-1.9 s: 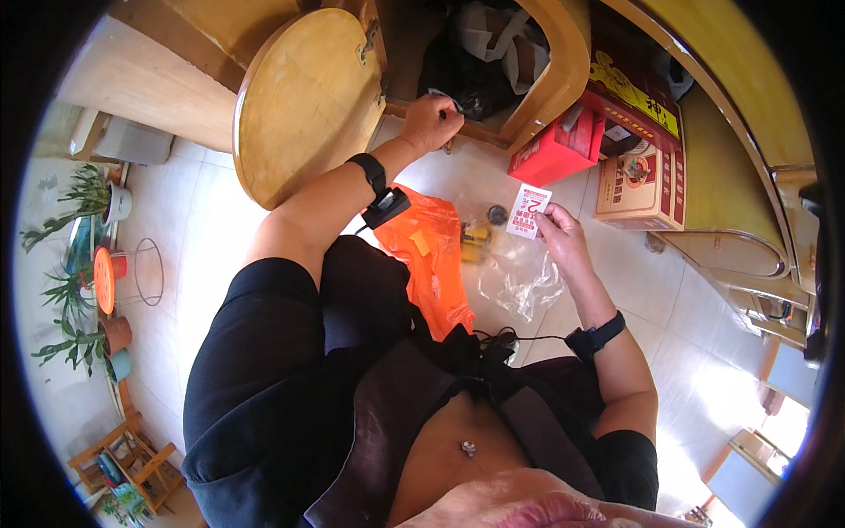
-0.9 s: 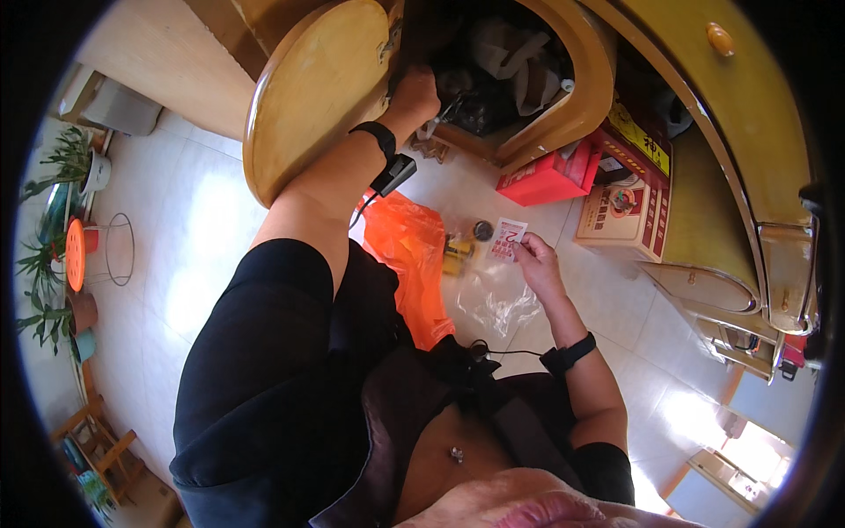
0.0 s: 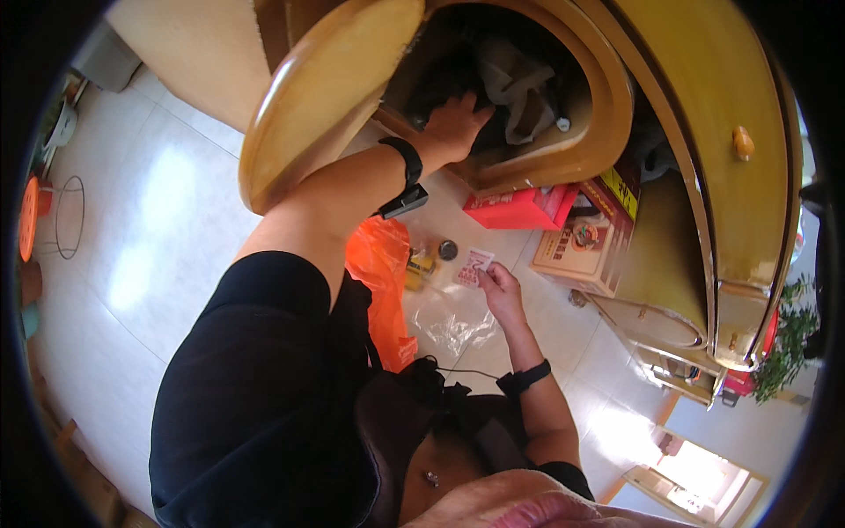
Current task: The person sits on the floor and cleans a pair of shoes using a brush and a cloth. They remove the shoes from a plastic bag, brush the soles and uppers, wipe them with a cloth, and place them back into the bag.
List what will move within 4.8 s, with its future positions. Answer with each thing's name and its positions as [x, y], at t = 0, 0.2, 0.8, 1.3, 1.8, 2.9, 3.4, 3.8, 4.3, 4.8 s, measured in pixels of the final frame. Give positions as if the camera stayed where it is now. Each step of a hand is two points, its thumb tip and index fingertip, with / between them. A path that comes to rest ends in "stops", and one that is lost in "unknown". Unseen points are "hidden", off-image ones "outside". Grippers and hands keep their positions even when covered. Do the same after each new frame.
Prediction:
white card with red print: [475, 268] [480, 267] [479, 260] [495, 264] [493, 326] [475, 302] [475, 304] [467, 293] [463, 283] [463, 281]
black plastic bag: hidden hidden hidden hidden hidden hidden hidden [467, 65] [485, 85] [459, 120]
left hand: [476, 137]/[485, 113] [473, 122]/[480, 116] [494, 130]/[501, 114] [500, 116]/[505, 92] [546, 78]/[546, 60] [524, 77]/[519, 74] [512, 52]/[509, 52] [471, 80]/[461, 87] [484, 179]/[470, 173] [482, 129]/[480, 86]
right hand: [480, 273]/[477, 271] [484, 272]/[481, 270] [482, 265]/[479, 263] [498, 269]/[495, 266] [501, 331]/[496, 325] [481, 306]/[480, 304] [482, 308]/[477, 301] [473, 297]/[473, 294] [468, 289]/[466, 285] [468, 288]/[467, 284]

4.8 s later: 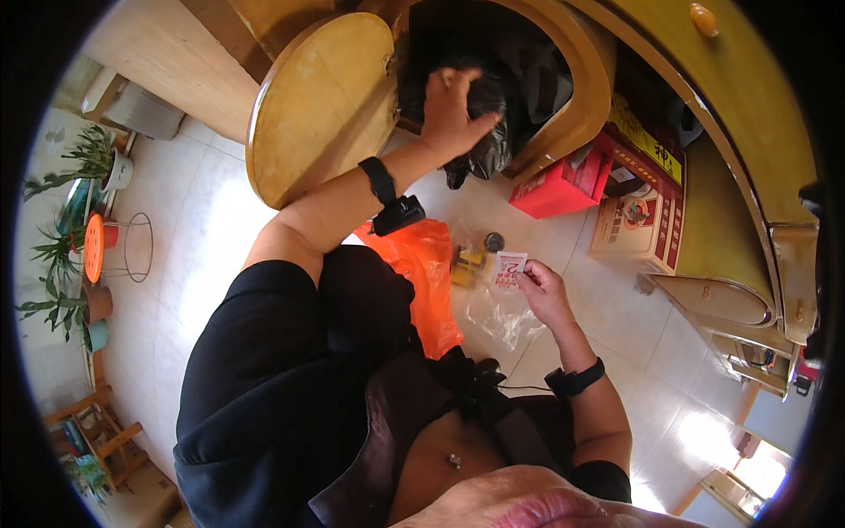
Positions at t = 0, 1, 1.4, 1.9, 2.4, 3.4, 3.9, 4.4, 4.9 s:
white card with red print: [510, 271] [500, 223] [510, 197] hidden hidden hidden [493, 234] [492, 236] [492, 227]
black plastic bag: [473, 112] [470, 124] [468, 135] [451, 137] [454, 164] [462, 212] [442, 207] stops
white lace-up sneaker: hidden hidden hidden hidden [438, 50] [372, 217] stops
left hand: [493, 115]/[478, 74] [483, 154]/[478, 157] [473, 218]/[469, 214] [460, 247]/[456, 240] [453, 96]/[484, 77] [421, 256]/[413, 241] [457, 363]/[455, 356] [465, 361]/[464, 355] [464, 341]/[467, 335]
right hand: [515, 277]/[514, 273] [501, 227]/[496, 212] [520, 189]/[503, 195] [464, 215]/[472, 216] [453, 260]/[458, 257] [474, 274]/[479, 270] [488, 248]/[484, 244] [494, 238]/[497, 215] [494, 228]/[497, 217]

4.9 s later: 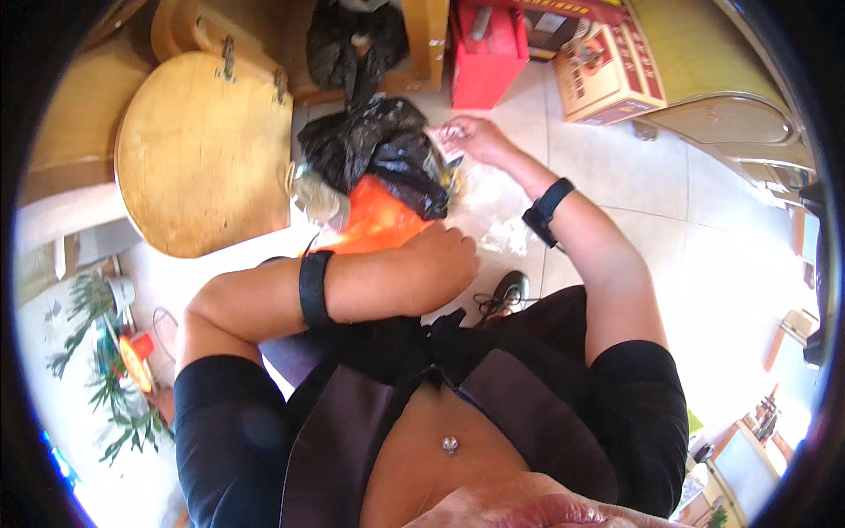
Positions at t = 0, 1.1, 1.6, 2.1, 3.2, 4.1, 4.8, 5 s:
white card with red print: [445, 141] [512, 154] [517, 151] [534, 149] [379, 207] [585, 185] [479, 227] [469, 236]
left hand: [448, 276]/[451, 268] [361, 244]/[380, 223] [201, 331]/[189, 329] [317, 389]/[307, 367] [293, 348]/[292, 343] [201, 291]/[191, 276] [342, 336]/[340, 327] [406, 276]/[398, 259]
right hand: [447, 141]/[445, 129] [520, 159]/[517, 147] [523, 158]/[519, 155] [544, 148]/[539, 146] [392, 209]/[391, 203] [593, 191]/[594, 188] [487, 236]/[489, 229] [475, 244]/[474, 239]

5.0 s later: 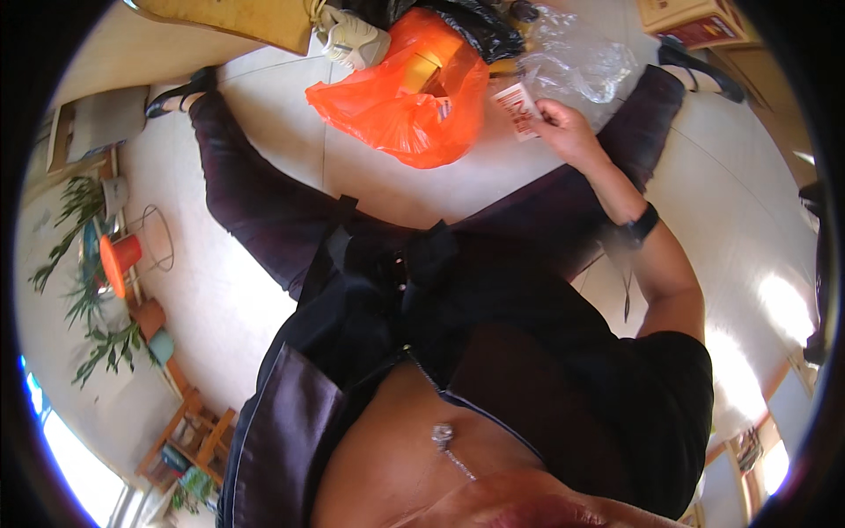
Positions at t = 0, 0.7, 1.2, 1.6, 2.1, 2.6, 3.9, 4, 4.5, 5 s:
white card with red print: [519, 111] [498, 130] [507, 126] [510, 141] [505, 123] [483, 190] hidden hidden hidden hidden
left hand: [430, 142]/[421, 127] [274, 304]/[274, 291] [200, 263]/[203, 255] [309, 378]/[312, 386] [251, 400]/[257, 404] [271, 178]/[279, 197] [228, 52]/[223, 38] [208, 39]/[201, 30] [237, 51]/[231, 52] [291, 80]/[289, 73]
right hand: [527, 121]/[525, 117] [511, 136]/[509, 132] [514, 133]/[512, 133] [521, 143]/[520, 143] [506, 129]/[501, 128] [471, 202]/[469, 198] [239, 199]/[245, 203] [238, 200]/[242, 203] [256, 210]/[257, 199] [292, 184]/[290, 181]

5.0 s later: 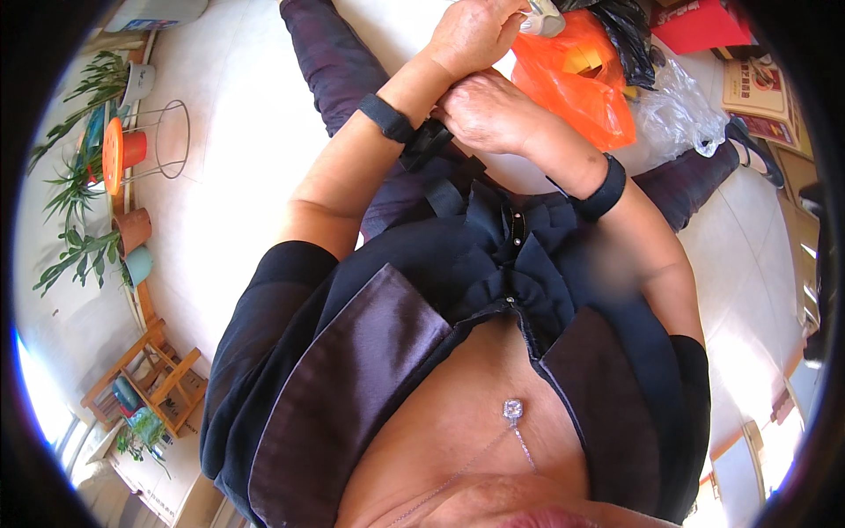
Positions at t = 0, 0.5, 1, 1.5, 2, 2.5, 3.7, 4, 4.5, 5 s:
white lace-up sneaker: [541, 17] [541, 17] [541, 17] [541, 17] [541, 17] [541, 17] [541, 17] [512, 18] [507, 32] [498, 40]
orange plastic bag: [578, 77] [578, 77] [578, 77] [578, 77] [578, 77] [578, 77] [561, 100] [564, 107] [522, 163] [522, 163]
left hand: [516, 16]/[520, 10] [496, 1]/outside outside outside [594, 183]/[610, 153] [603, 186]/[613, 167] [518, 146]/[513, 142] [523, 157]/[521, 147] [507, 125]/[507, 96] [492, 98]/[483, 76]
right hand: [448, 107]/[437, 104] [431, 98]/[426, 88] [407, 107]/[397, 101] [423, 113]/[417, 88] outside [507, 18]/outside [567, 120]/[563, 91] [518, 66]/[511, 30] [525, 81]/[523, 63] [574, 39]/[574, 23]

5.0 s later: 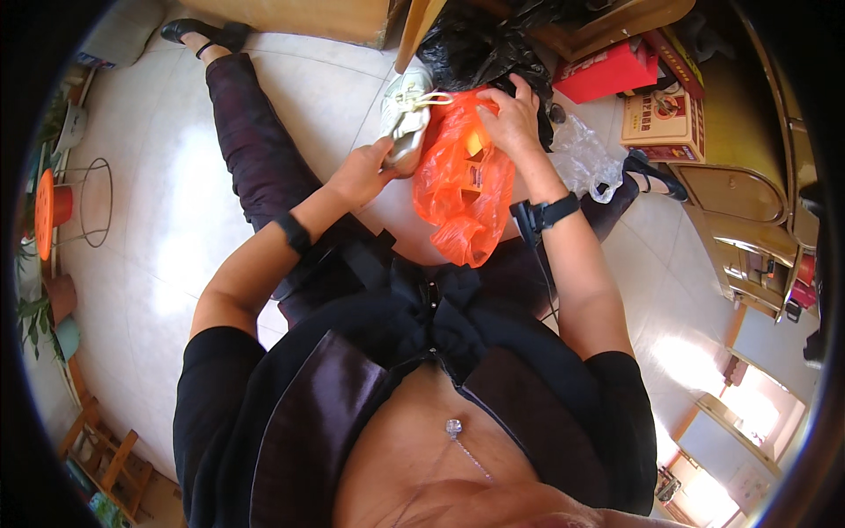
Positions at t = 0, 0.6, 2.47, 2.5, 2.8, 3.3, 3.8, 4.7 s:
black plastic bag: [482, 55] [469, 56] [511, 177] [511, 177] [504, 176] [505, 175] [462, 208] [251, 209]
white lace-up sneaker: [407, 116] [393, 137] [393, 111] stops
white lace-up sneaker: hidden hidden hidden hidden hidden [532, 146] [465, 139] [271, 151]
left hand: [399, 175]/[391, 153] [377, 201]/[376, 176] [460, 125]/[496, 87] [460, 126]/[495, 88] [460, 134]/[494, 96] [436, 130]/[468, 89] [401, 211]/[452, 174] [188, 172]/[167, 142]
right hand: [479, 109]/[480, 93] [489, 62]/[502, 47] [510, 184]/[522, 163] [509, 184]/[522, 162] [494, 165]/[517, 137] [540, 142]/[537, 148] [492, 167]/[472, 157] [334, 112]/[305, 130]

